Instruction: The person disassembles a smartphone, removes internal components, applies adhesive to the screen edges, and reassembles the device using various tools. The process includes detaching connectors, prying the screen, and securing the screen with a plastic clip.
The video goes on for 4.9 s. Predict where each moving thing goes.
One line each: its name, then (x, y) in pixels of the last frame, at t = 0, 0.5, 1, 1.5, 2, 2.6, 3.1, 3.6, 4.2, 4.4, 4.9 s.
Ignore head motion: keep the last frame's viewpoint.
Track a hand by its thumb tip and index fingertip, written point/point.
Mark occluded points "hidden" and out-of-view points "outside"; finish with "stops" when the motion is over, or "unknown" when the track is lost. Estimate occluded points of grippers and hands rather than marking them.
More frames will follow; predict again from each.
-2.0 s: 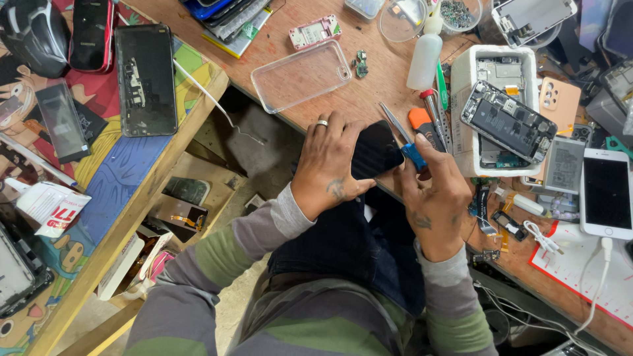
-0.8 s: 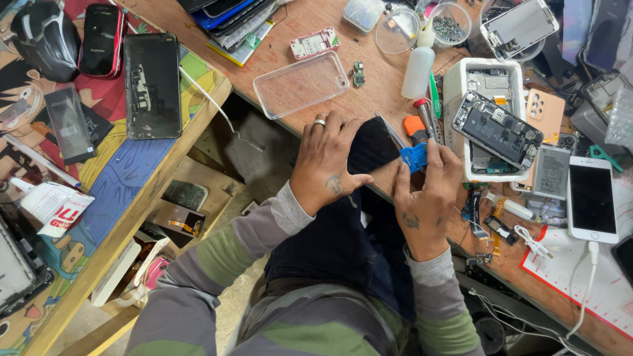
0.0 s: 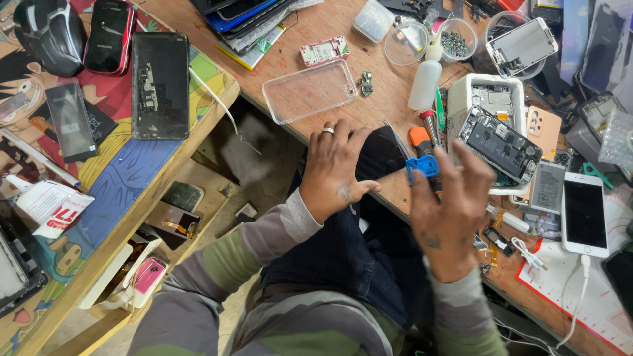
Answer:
black phone screen panel: (365, 159) (368, 150) (369, 142) (367, 142) (372, 144) (373, 151) (368, 148) (377, 151) (394, 147) (405, 145) (390, 147)
left hand: (380, 189)/(368, 127) (383, 176)/(371, 121) (383, 169)/(370, 113) (383, 169)/(370, 111) (383, 168)/(372, 113) (383, 181)/(375, 122) (388, 169)/(369, 114) (410, 163)/(375, 104) (414, 141)/(379, 86) (383, 129)/(388, 98) (375, 133)/(376, 103)
right hand: (420, 171)/(440, 147) (505, 9)/outside outside outside (504, 32)/(495, 18) (476, 112)/(482, 79) (399, 188)/(409, 170) (413, 180)/(422, 163) (402, 184)/(414, 157) (414, 176)/(423, 151) (400, 184)/(426, 146)

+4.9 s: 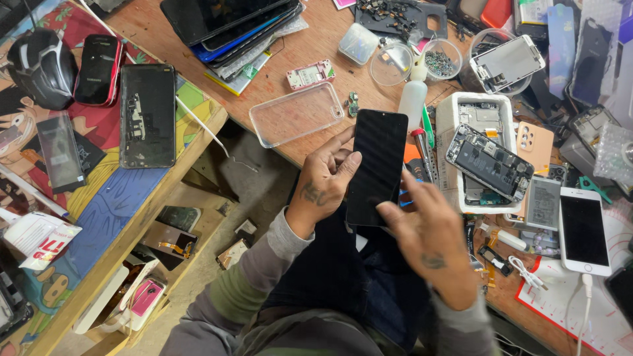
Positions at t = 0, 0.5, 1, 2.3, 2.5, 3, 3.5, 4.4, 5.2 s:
black phone screen panel: (377, 167) (377, 153) (372, 146) (372, 158) (370, 152) (378, 160) (424, 179) (374, 197) (365, 196)
left hand: (360, 154)/(360, 125) (361, 141)/(360, 113) (357, 135)/(357, 108) (357, 148)/(356, 124) (355, 144)/(353, 126) (362, 162)/(355, 144) (350, 191)/(366, 187) (322, 163)/(334, 155) (316, 183)/(326, 181)
right hand: (388, 203)/(411, 164) (487, 28)/(473, 5) (476, 4)/outside outside (460, 14)/outside (356, 215)/(411, 151) (402, 241)/(398, 187) (358, 257)/(387, 184) (360, 224)/(384, 164)

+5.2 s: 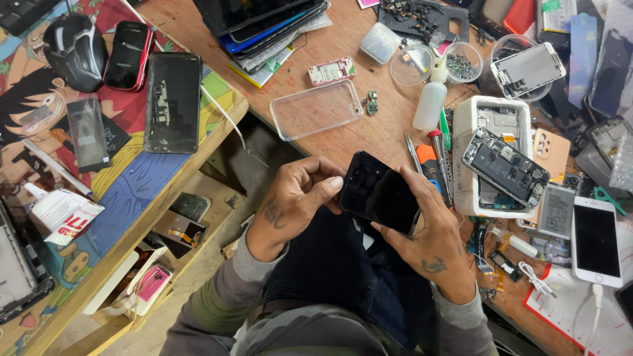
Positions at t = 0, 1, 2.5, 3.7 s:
black phone screen panel: (386, 198) (380, 209) (367, 182) (338, 158)
orange and black utility knife: (432, 177) (432, 177) (433, 175) (422, 216)
left hand: (339, 182)/(347, 181) (344, 175)/(351, 166) (364, 184)/(367, 170) (347, 142)/(330, 101)
right hand: (378, 225)/(407, 166) (382, 239)/(412, 183) (439, 211)/(450, 194) (435, 235)/(438, 216)

